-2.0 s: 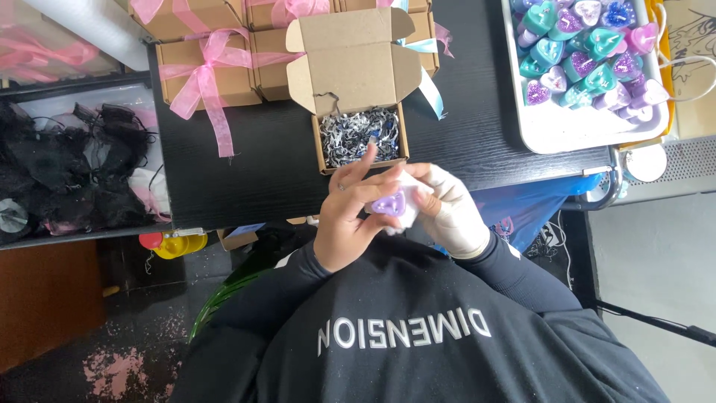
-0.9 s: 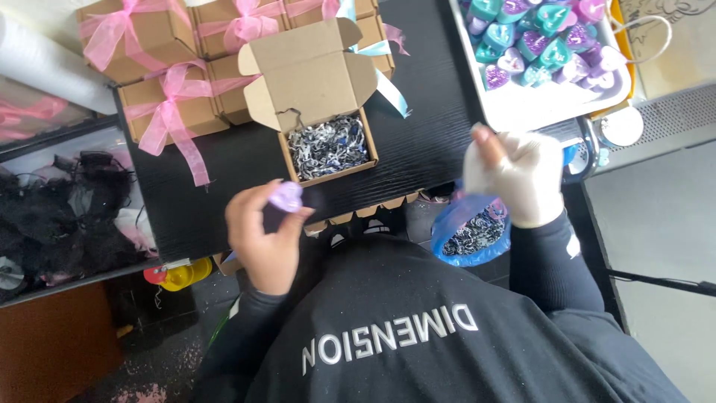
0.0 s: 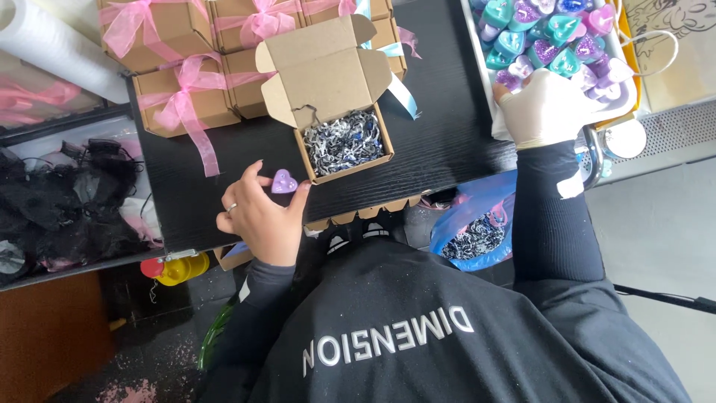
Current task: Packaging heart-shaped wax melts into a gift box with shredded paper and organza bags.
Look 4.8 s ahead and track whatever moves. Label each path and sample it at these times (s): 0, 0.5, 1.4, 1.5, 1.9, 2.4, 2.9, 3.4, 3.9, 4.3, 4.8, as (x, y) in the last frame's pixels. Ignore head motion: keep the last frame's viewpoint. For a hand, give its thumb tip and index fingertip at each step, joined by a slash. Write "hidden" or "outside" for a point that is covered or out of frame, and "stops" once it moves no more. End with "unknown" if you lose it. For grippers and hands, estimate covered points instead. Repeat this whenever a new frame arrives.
purple glitter and teal heart wax melt: (507, 82) (512, 89) (345, 208) (354, 221) (367, 223) (363, 214) (322, 199) (366, 217) (380, 222) (347, 212) (341, 208)
folded white tissue: (500, 123) (503, 130) (393, 192) (395, 186) (379, 207) (387, 199) (378, 208) (362, 216) (397, 235) (417, 184) (458, 141)
left hand: (307, 187)/(257, 163) (294, 206)/(226, 165) (332, 209)/(328, 168) (335, 215)/(332, 169) (349, 218)/(337, 170) (358, 225)/(348, 177) (317, 213)/(313, 181) (370, 225)/(364, 196) (388, 248)/(380, 204) (361, 233)/(349, 200) (346, 218)/(340, 193)
right hand: (494, 88)/(530, 90) (496, 103)/(529, 99) (382, 211)/(374, 172) (387, 196)/(383, 176) (375, 219)/(366, 202) (375, 208)/(377, 196) (380, 221)/(371, 209) (391, 205)/(350, 194) (395, 208)/(379, 215) (415, 190)/(414, 176) (452, 162)/(449, 146)

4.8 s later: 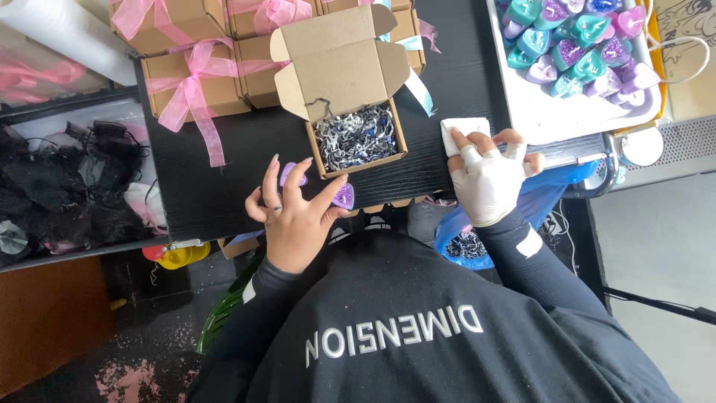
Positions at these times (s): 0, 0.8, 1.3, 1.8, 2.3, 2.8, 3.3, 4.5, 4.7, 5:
folded white tissue: (464, 134) (479, 115) stops
black organza drawstring bag: hidden hidden hidden hidden (116, 147) (122, 153) (183, 174) (353, 199) (361, 208) (365, 201)
black organza drawstring bag: hidden hidden hidden hidden hidden hidden (157, 198) (308, 220) stops
left hand: (347, 207)/(342, 181) (278, 208)/(261, 190) (125, 164)/(90, 153) (96, 158)/(91, 175) (147, 160)/(124, 158) (146, 171)/(136, 164) (168, 173)/(166, 174) (335, 218)/(325, 190) (344, 221)/(331, 190) (349, 224)/(337, 187)
right hand: (457, 156)/(455, 139) (468, 146)/(468, 120) (446, 141)/(444, 123) (443, 141)/(443, 124) (437, 140)/(439, 123) (436, 143)/(437, 125) (426, 150)/(428, 148) (379, 205)/(396, 187) (388, 198)/(393, 170) (401, 185)/(415, 168)

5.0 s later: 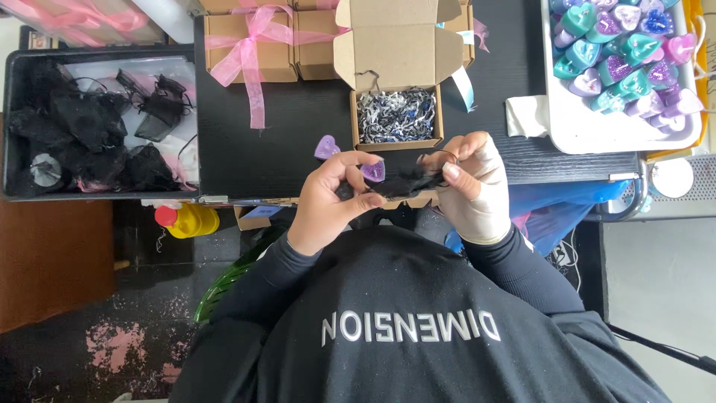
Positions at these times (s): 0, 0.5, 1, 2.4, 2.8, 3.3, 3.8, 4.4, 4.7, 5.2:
purple glitter and teal heart wax melt: (373, 170) (373, 170) (373, 170) (373, 170) (373, 170) (373, 170) (373, 170) (373, 170) (371, 179) (412, 175)
black organza drawstring bag: (405, 180) (411, 183) (409, 179) (399, 197) (405, 192) (387, 201) (365, 205) (334, 210) (323, 196) (343, 199)
left hand: (383, 202)/(377, 164) (379, 199)/(376, 192) (373, 190)/(374, 176) (362, 187)/(362, 150) (363, 187)/(360, 146) (362, 194)/(363, 156) (373, 260)/(334, 163) (338, 218)/(339, 198) (332, 208)/(325, 178) (345, 211)/(348, 180)
right hand: (444, 170)/(461, 155) (457, 154)/(468, 139) (454, 160)/(464, 147) (425, 174)/(425, 170) (422, 192)/(422, 185) (398, 205)/(391, 196) (377, 214)/(375, 190) (383, 197)/(372, 179) (374, 196)/(362, 169) (417, 186)/(406, 162)

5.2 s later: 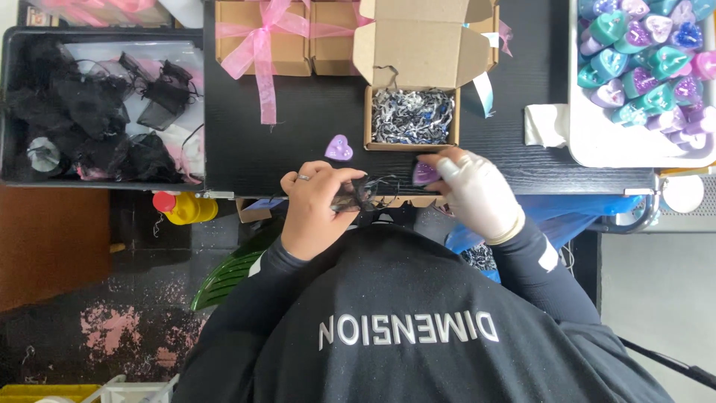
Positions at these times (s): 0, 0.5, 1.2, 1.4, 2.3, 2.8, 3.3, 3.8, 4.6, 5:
purple glitter and teal heart wax melt: (425, 174) (475, 173) (417, 183) (413, 175) (406, 170) (407, 167) (406, 169) (404, 173) (396, 184) (402, 185)
black organza drawstring bag: (356, 195) (415, 179) (408, 185) (409, 182) (405, 179) (408, 177) (407, 178) (407, 179) (409, 177) (417, 177)
left hand: (356, 207)/(361, 176) (405, 191)/(410, 163) (413, 199)/(409, 163) (413, 196)/(408, 159) (413, 190)/(408, 146) (423, 190)/(407, 144) (395, 170)/(398, 156) (417, 197)/(388, 174) (411, 197)/(400, 165) (416, 192)/(414, 163)
right hand: (431, 185)/(421, 160) (474, 192)/(485, 154) (423, 209)/(426, 166) (412, 208)/(420, 156) (405, 185)/(420, 173) (420, 169)/(429, 167) (423, 167)/(432, 165) (421, 165)/(431, 163) (425, 168)/(426, 151) (429, 181)/(436, 164)

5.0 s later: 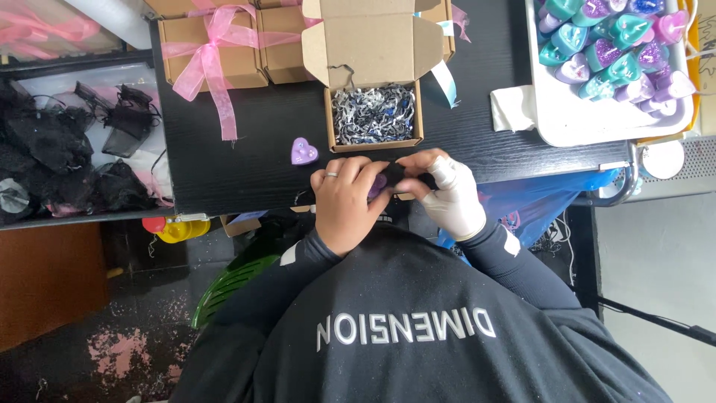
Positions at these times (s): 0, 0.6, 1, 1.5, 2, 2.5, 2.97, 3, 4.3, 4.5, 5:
purple glitter and teal heart wax melt: (377, 186) (371, 194) (376, 194) (387, 197) (385, 196) (378, 189) (368, 199) (368, 200) (400, 120) (404, 121) (404, 117)
black organza drawstring bag: (388, 178) (389, 185) (394, 185) (400, 185) (397, 180) (381, 175) (367, 188) (367, 187) (398, 113) stops
black organza drawstring bag: hidden hidden hidden hidden hidden hidden hidden hidden (263, 140) (271, 136) (277, 137)
open cardboard gift box with shredded paper: (373, 115) (373, 115) (373, 115) (373, 115) (373, 115) (373, 115) (373, 115) (373, 115) (373, 115) (373, 115) (377, 130)
left hand: (390, 193)/(384, 165) (396, 200)/(378, 175) (395, 200)/(380, 183) (399, 207)/(396, 180) (401, 203)/(390, 161) (394, 193)/(371, 152) (386, 198)/(356, 170) (387, 198)/(355, 170) (351, 112)/(348, 98) (366, 117)/(362, 100) (353, 132)/(371, 118)
right hand: (400, 181)/(405, 163) (438, 185)/(444, 165) (462, 152)/(467, 134) (487, 153)/(481, 110) (445, 164)/(442, 138) (403, 194)/(396, 170) (379, 206)/(370, 159) (380, 207)/(368, 163) (412, 117)/(401, 102) (416, 117)/(404, 104) (415, 110)/(406, 98)

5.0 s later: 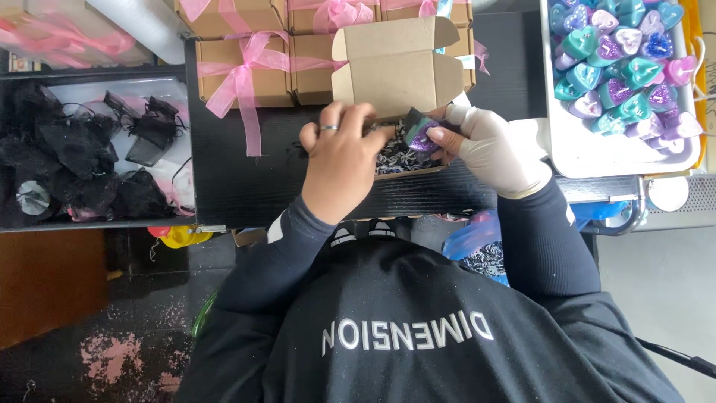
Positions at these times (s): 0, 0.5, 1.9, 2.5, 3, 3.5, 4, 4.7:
lavender heart wax melt: (323, 169) (323, 169) (323, 169) (323, 169) (330, 178) (391, 211) (418, 208) (411, 210)
purple glitter and teal heart wax melt: (423, 135) (386, 143) (378, 140) (384, 131) stops
black organza drawstring bag: (420, 130) (385, 139) (381, 136) (390, 129) stops
black organza drawstring bag: (300, 149) hidden hidden hidden hidden hidden (382, 214) (373, 192)
left hand: (372, 148)/(390, 135) (338, 175)/(350, 167) (340, 180)/(318, 151) (355, 182)/(316, 142) (351, 186)/(329, 159) (404, 222)/(393, 187) (403, 228)/(406, 175) (367, 210)/(357, 148)
right hand: (433, 129)/(423, 117) (390, 138)/(388, 120) (383, 154)/(384, 132) (385, 164)/(406, 116) (431, 146)/(442, 132) (409, 226)/(380, 177) (432, 220)/(408, 197) (432, 223)/(401, 195)

